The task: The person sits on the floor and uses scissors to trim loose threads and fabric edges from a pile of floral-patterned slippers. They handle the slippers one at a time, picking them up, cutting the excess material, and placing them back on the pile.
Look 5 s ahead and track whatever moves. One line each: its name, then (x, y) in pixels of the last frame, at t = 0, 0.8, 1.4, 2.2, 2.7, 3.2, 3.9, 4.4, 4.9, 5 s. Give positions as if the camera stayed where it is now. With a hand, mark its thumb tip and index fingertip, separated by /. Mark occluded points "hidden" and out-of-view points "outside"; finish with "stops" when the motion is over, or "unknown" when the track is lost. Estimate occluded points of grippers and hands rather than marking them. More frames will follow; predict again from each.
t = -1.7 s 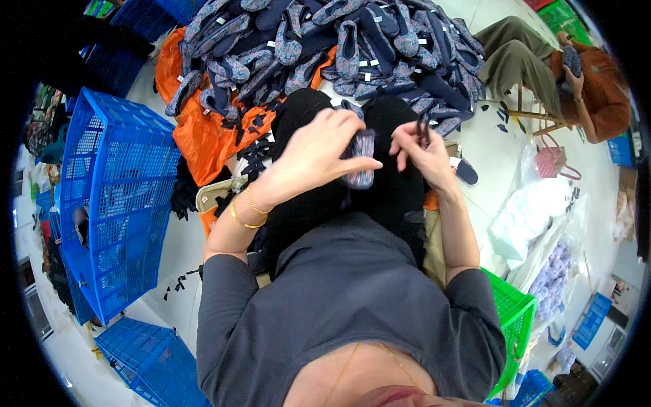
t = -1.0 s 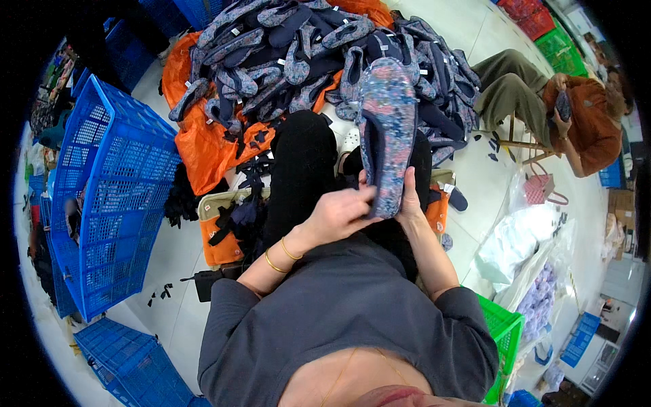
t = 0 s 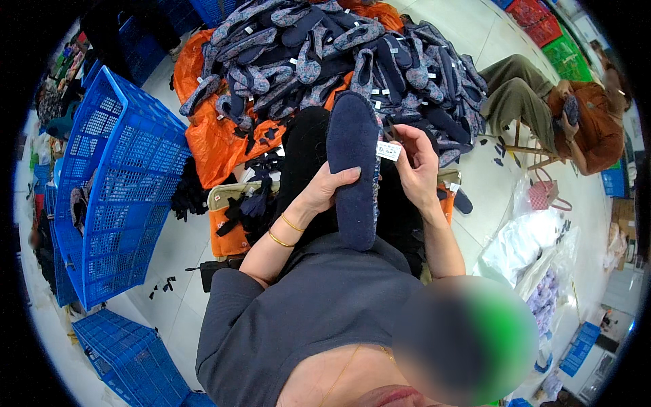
small black thread scissors: (395, 134) (460, 141) (489, 147) (478, 148) (471, 148) (414, 149) (392, 169) (412, 151) (393, 135) (393, 135)
floral slipper with navy sole: (354, 168) (389, 175) outside hidden hidden hidden hidden hidden hidden hidden
floral slipper with navy sole: hidden hidden hidden (431, 172) (450, 111) (380, 132) (364, 153) (369, 148) stops
left hand: (360, 170)/(368, 159) (393, 188)/(394, 169) (272, 12)/(271, 12) (457, 89)/(489, 109) (479, 157)/(481, 133) (378, 147)/(388, 120) (370, 135)/(382, 133) (384, 120)/(382, 120) (389, 125)/(393, 118) (388, 125)/(393, 120)
right hand: (392, 146)/(395, 129) (430, 133)/(399, 124) (475, 137)/(470, 136) (443, 150)/(446, 152) (468, 127)/(464, 136) (393, 152)/(390, 161) (378, 165)/(369, 184) (403, 158)/(408, 141) (382, 143)/(391, 126) (380, 143)/(389, 125)

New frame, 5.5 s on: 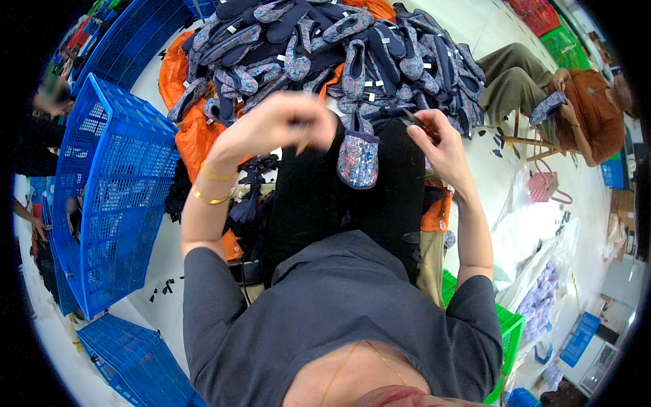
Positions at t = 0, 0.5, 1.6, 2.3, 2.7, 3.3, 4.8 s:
small black thread scissors: (419, 124) (411, 142) (405, 152) hidden hidden hidden hidden
floral slipper with navy sole: (358, 155) (355, 154) (360, 128) (382, 142) (395, 85) (353, 89) (357, 111)
left hand: (324, 150)/(327, 141) (364, 161)/(364, 142) (355, 149)/(355, 135) (356, 177)/(366, 167) (326, 116)/(332, 103) (346, 78)/(344, 63) (349, 91)/(351, 83)
right hand: (408, 129)/(416, 120) (405, 148)/(407, 133) (392, 149)/(380, 142) (411, 136)/(399, 129) (397, 105)/(412, 92) (389, 116)/(401, 99) (401, 85)/(402, 81)

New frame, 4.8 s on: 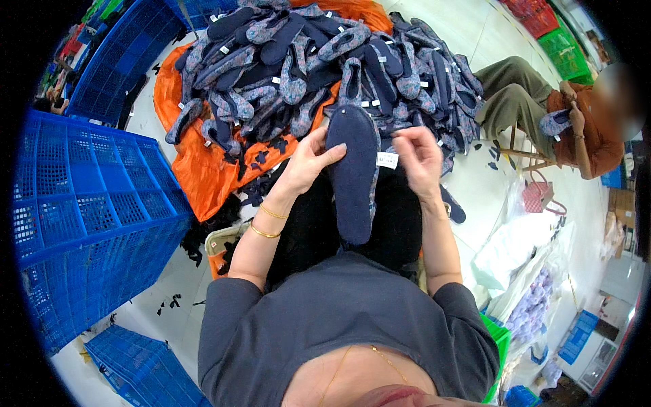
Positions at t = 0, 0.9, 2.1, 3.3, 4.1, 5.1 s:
small black thread scissors: hidden hidden (408, 169) (434, 152) (407, 187) (441, 160)
floral slipper with navy sole: hidden (402, 117) (323, 134) (342, 113) (362, 168) (359, 179)
left hand: (346, 148)/(348, 132) (292, 134)/(298, 133) (351, 166)/(351, 150) (345, 180)/(354, 171) (350, 187)/(350, 170) (378, 165)/(385, 160)
right hand: (397, 142)/(398, 136) (409, 104)/(413, 105) (402, 177)/(407, 157) (418, 145)/(411, 144) (384, 195)/(382, 171) (414, 162)/(416, 146)

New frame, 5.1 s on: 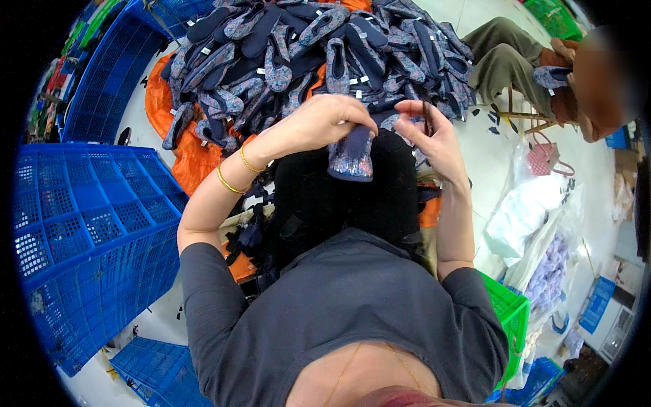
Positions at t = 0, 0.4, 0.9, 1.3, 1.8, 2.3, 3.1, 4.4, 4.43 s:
small black thread scissors: (427, 119) (392, 133) (384, 132) (384, 136) (391, 122) (399, 168) (388, 149) hidden hidden
floral slipper with navy sole: (351, 153) (350, 154) (348, 157) (347, 161) (351, 158) (364, 148) (351, 139) (354, 116) (354, 116)
left hand: (361, 132)/(368, 126) (365, 120)/(369, 111) (368, 126)/(371, 118) (364, 131)/(369, 122) (335, 117)/(336, 110) (369, 190)/(364, 169) (347, 177)/(349, 158) (356, 190)/(363, 173) (353, 185)/(358, 167)
right hand: (397, 124)/(399, 109) (379, 142)/(383, 124) (368, 145)/(376, 130) (367, 147)/(372, 136) (383, 132)/(385, 120) (390, 165)/(376, 187) (379, 150)/(364, 156) (392, 141)/(358, 145) (388, 142)/(360, 143)

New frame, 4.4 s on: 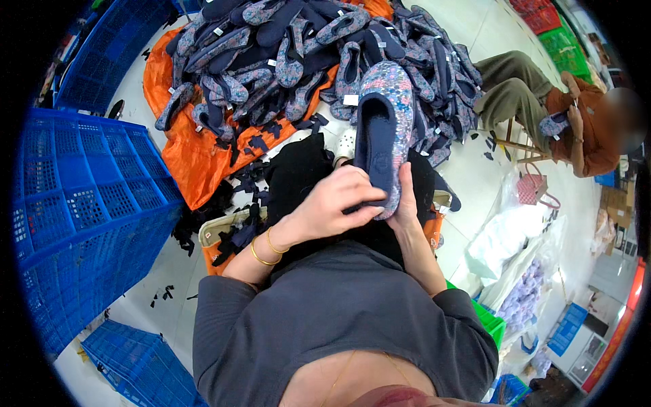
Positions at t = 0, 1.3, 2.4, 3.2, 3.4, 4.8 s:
small black thread scissors: hidden (419, 124) hidden (460, 142) (430, 144) hidden
floral slipper with navy sole: (384, 137) (352, 179) hidden hidden hidden hidden
floral slipper with navy sole: hidden hidden (432, 169) (433, 103) (401, 89) (344, 174)
left hand: (371, 207)/(379, 190) (353, 162)/(362, 156) (274, 109)/(275, 105) (406, 149)/(409, 120) (404, 154)/(386, 136) (347, 211)/(345, 201)
right hand: (405, 164)/(374, 161) (419, 129)/(414, 121) (410, 176)/(411, 182) (442, 138)/(441, 140) (411, 136)/(412, 131) (362, 210)/(359, 198)

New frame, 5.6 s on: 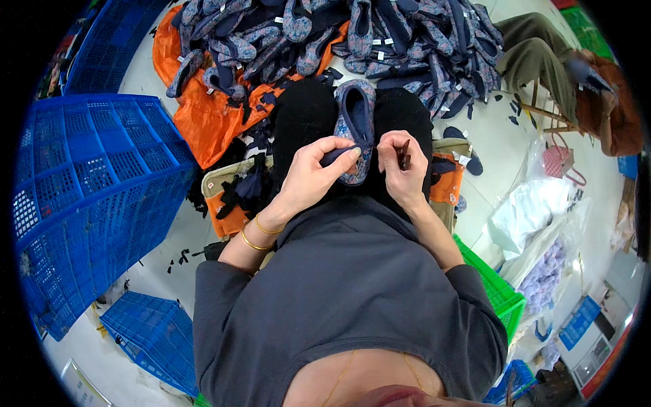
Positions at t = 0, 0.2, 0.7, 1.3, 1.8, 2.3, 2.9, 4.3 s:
small black thread scissors: (404, 158) (396, 180) (410, 169) (371, 156) (363, 155) (397, 143) (389, 145) hidden
floral slipper with navy sole: (354, 130) (353, 123) (352, 122) (350, 124) (349, 125) (351, 134) (350, 134) (412, 56)
navy fabric strip: (336, 155) (344, 164) (355, 161) (352, 166) (347, 169) (317, 203) hidden hidden
left hand: (354, 154)/(356, 153) (356, 162)/(362, 168) (359, 163)/(368, 173) (359, 167)/(367, 181) (359, 171)/(359, 186) (320, 203)/(315, 192) (345, 152)/(347, 140) (370, 140)/(378, 119)
right hand: (376, 149)/(382, 148) (370, 170)/(378, 168) (385, 174)/(394, 148) (371, 167)/(376, 148) (368, 167)/(371, 148) (389, 154)/(399, 139) (381, 153)/(388, 138) (431, 110)/(385, 92)

